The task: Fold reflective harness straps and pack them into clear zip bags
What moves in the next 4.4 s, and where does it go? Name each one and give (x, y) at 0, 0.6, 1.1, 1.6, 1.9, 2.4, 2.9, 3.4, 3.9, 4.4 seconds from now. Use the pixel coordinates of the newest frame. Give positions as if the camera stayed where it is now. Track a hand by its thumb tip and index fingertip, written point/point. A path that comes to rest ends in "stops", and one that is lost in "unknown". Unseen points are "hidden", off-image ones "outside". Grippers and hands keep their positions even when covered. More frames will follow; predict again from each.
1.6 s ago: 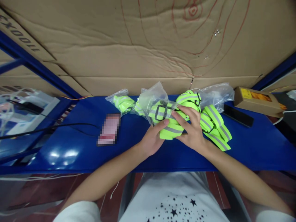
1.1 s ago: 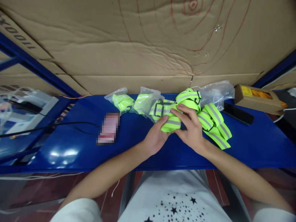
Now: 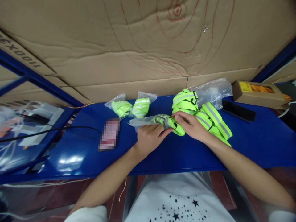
neon green reflective harness: (170, 124) (165, 132) (166, 140) (167, 138) (167, 138) (165, 141) (165, 123) (161, 125) (159, 126) (162, 131)
clear zip bag: (152, 122) (148, 139) (155, 140) (158, 141) (158, 140) (157, 142) (149, 125) (154, 127) (151, 126) (155, 131)
left hand: (171, 130)/(160, 134) (163, 136)/(162, 126) (169, 133)/(165, 131) (170, 130)/(167, 131) (169, 129)/(170, 126) (171, 132)/(172, 129) (165, 128)/(169, 121) (163, 138)/(161, 112) (159, 138)/(158, 114) (163, 142)/(163, 115)
right hand: (173, 118)/(171, 119) (167, 130)/(163, 121) (167, 129)/(166, 129) (170, 121)/(168, 122) (173, 123)/(168, 126) (172, 133)/(169, 134) (171, 123)/(168, 120) (166, 128)/(165, 122) (163, 131)/(161, 117) (165, 135)/(159, 124)

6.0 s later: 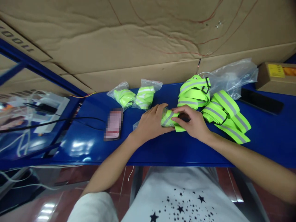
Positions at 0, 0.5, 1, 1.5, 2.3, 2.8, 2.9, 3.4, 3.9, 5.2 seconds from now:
neon green reflective harness: (169, 119) (164, 124) (144, 121) (146, 118) (159, 138) (161, 134) (160, 135) (162, 135) (162, 135) (165, 140)
clear zip bag: (163, 120) (159, 123) (141, 122) (144, 120) (159, 137) (162, 131) (161, 131) (162, 131) (163, 131) (166, 137)
left hand: (172, 126)/(168, 106) (165, 137)/(171, 108) (171, 126)/(173, 108) (172, 119)/(181, 103) (166, 123)/(169, 111) (161, 120)/(166, 115) (159, 118)/(169, 113) (163, 113)/(168, 115) (162, 114)/(166, 117) (166, 121)/(168, 124)
right hand: (173, 118)/(172, 112) (169, 121)/(170, 118) (168, 121)/(162, 125) (170, 130)/(171, 132) (181, 130)/(179, 135) (187, 128)/(190, 126) (186, 131)/(189, 128) (183, 126)/(183, 119) (185, 127)/(189, 130) (183, 130)/(184, 132)

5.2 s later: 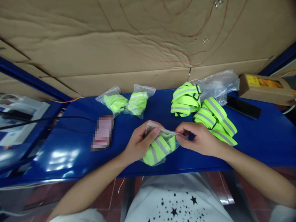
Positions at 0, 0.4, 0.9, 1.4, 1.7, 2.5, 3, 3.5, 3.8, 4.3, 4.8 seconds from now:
neon green reflective harness: (160, 149) (161, 152) (161, 156) (160, 156) (162, 157) (164, 158) (166, 160) (167, 162) (166, 162) (166, 160) (163, 156)
clear zip bag: (160, 145) (161, 147) (162, 152) (161, 152) (162, 152) (164, 153) (166, 156) (167, 159) (166, 159) (166, 157) (164, 154)
left hand: (160, 129)/(162, 132) (158, 129)/(166, 134) (160, 131)/(167, 137) (159, 130)/(166, 137) (162, 133)/(169, 136) (170, 153)/(171, 123) (174, 157)/(176, 126) (177, 156)/(179, 128) (177, 155)/(181, 128) (175, 149)/(180, 130) (166, 134)/(167, 132)
right hand: (177, 138)/(178, 139) (179, 140)/(184, 142) (180, 143)/(186, 144) (181, 144)/(185, 146) (180, 144)/(184, 146) (175, 140)/(177, 140) (174, 139)/(178, 141) (173, 137)/(173, 137) (171, 135)/(173, 133) (172, 131)/(172, 131) (173, 138)/(171, 133)

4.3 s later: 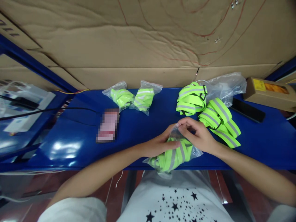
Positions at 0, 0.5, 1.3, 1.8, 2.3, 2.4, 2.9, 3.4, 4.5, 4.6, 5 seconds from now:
neon green reflective harness: (172, 155) (169, 152) (169, 156) (168, 157) (163, 138) (165, 138) (175, 118) (128, 85) (125, 91) stops
clear zip bag: (172, 152) (170, 149) (169, 154) (168, 156) (163, 135) (165, 135) (176, 115) (128, 83) (125, 90) stops
neon green reflective harness: (220, 121) (220, 121) (220, 121) (220, 121) (220, 121) (220, 121) (220, 121) (218, 120) (186, 142) (184, 140) (190, 146)
left hand: (182, 145)/(186, 127) (173, 130)/(173, 128) (169, 131)/(169, 129) (174, 132)/(174, 133) (161, 114)/(160, 117) (160, 114)/(160, 113) (169, 130)/(165, 110) (126, 88)/(115, 79) (174, 130)/(174, 114) (173, 128)/(173, 114) (179, 140)/(187, 126)
right hand: (179, 128)/(178, 128) (180, 134)/(177, 130) (179, 136)/(178, 135) (177, 135)/(178, 137) (183, 126)/(178, 125) (184, 124)/(179, 123) (196, 111)/(190, 103) (216, 117)/(213, 105) (183, 127)/(182, 123) (184, 130)/(182, 118) (196, 138)/(187, 120)

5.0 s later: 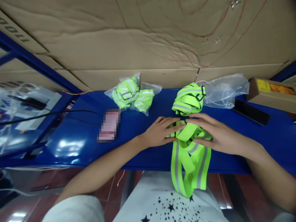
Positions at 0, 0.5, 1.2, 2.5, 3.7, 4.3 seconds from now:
neon green reflective harness: (189, 147) (187, 145) (183, 125) (188, 149) (188, 143) (189, 149)
left hand: (178, 141)/(186, 127) (166, 123)/(166, 111) (159, 117)/(161, 107) (157, 116)/(158, 119) (161, 111)/(162, 114) (160, 110)/(160, 116)
right hand: (194, 139)/(185, 121) (187, 146)/(179, 141) (201, 130)/(199, 127) (155, 131)/(151, 122) (179, 124)/(166, 111) (170, 132)/(162, 112)

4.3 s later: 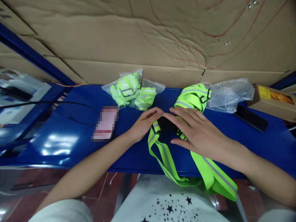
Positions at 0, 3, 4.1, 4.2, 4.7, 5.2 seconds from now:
neon green reflective harness: (192, 154) (192, 134) (186, 133) (186, 133) (186, 135) (188, 134)
left hand: (164, 112)/(163, 117) (152, 97)/(156, 85) (166, 125)/(183, 108) (168, 126)/(185, 109) (179, 133)/(193, 114) (176, 155)/(187, 108)
right hand: (174, 136)/(167, 114) (265, 119)/(259, 99) (195, 128)/(190, 112) (193, 129)/(189, 113) (189, 130)/(184, 115) (196, 128)/(196, 94)

